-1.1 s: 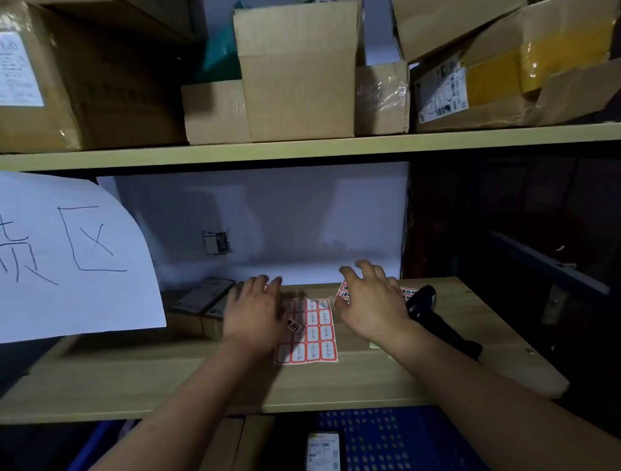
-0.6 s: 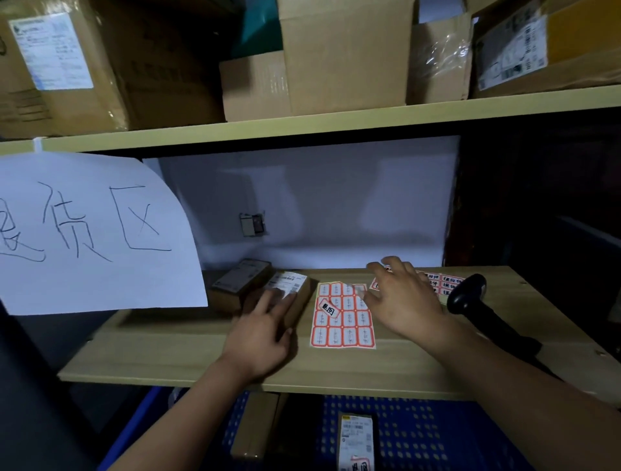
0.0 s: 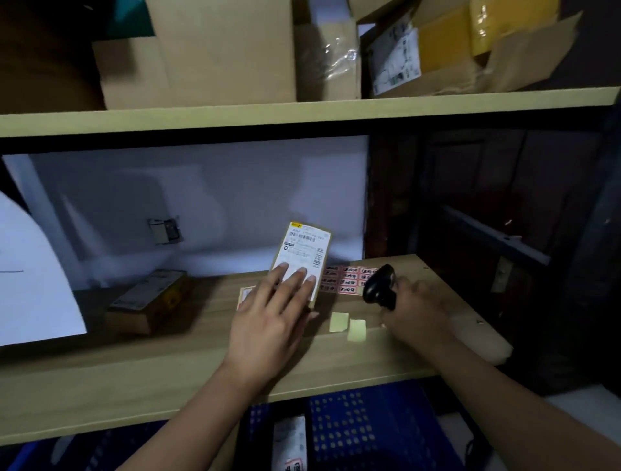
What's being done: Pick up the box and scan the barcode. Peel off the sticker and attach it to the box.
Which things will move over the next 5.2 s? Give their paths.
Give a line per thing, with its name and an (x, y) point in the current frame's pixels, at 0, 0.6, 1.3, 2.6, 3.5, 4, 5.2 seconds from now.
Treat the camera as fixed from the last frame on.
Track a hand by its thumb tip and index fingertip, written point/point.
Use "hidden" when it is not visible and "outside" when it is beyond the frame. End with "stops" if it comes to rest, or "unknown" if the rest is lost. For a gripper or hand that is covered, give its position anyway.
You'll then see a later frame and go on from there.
small cardboard box with white shipping label: (301, 262) (329, 259) (325, 261) (245, 284) (202, 289) (200, 312) (211, 297)
black handheld barcode scanner: (388, 294) (408, 258) (401, 264) (381, 295) (394, 306) stops
red-bordered sticker with black characters: (249, 315) (249, 315) (249, 315) (249, 315) (249, 315) hidden (223, 317)
left hand: (311, 310)/(306, 278) (325, 322)/(333, 280) (314, 319)/(328, 281) (258, 329)/(252, 301) (226, 333)/(212, 305) (232, 356)/(215, 329) (233, 346)/(204, 316)
right hand: (385, 310)/(398, 288) (396, 238)/(381, 256) (388, 239)/(368, 257) (376, 312)/(384, 285) (311, 304)/(311, 288) (249, 315)/(237, 312) (226, 320)/(246, 285)

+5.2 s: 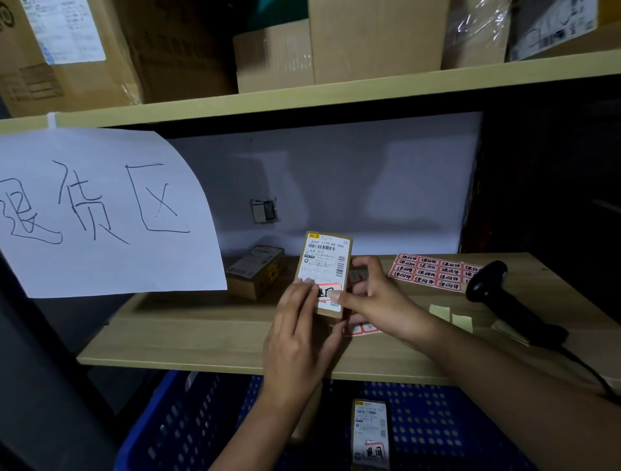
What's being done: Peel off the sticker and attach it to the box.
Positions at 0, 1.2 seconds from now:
small cardboard box with white shipping label: (324, 272) (379, 296)
red-bordered sticker with black characters: (328, 293) (382, 314)
left hand: (338, 321)/(313, 289) (363, 346)/(368, 312)
right hand: (334, 296)/(350, 266) (392, 314)/(401, 269)

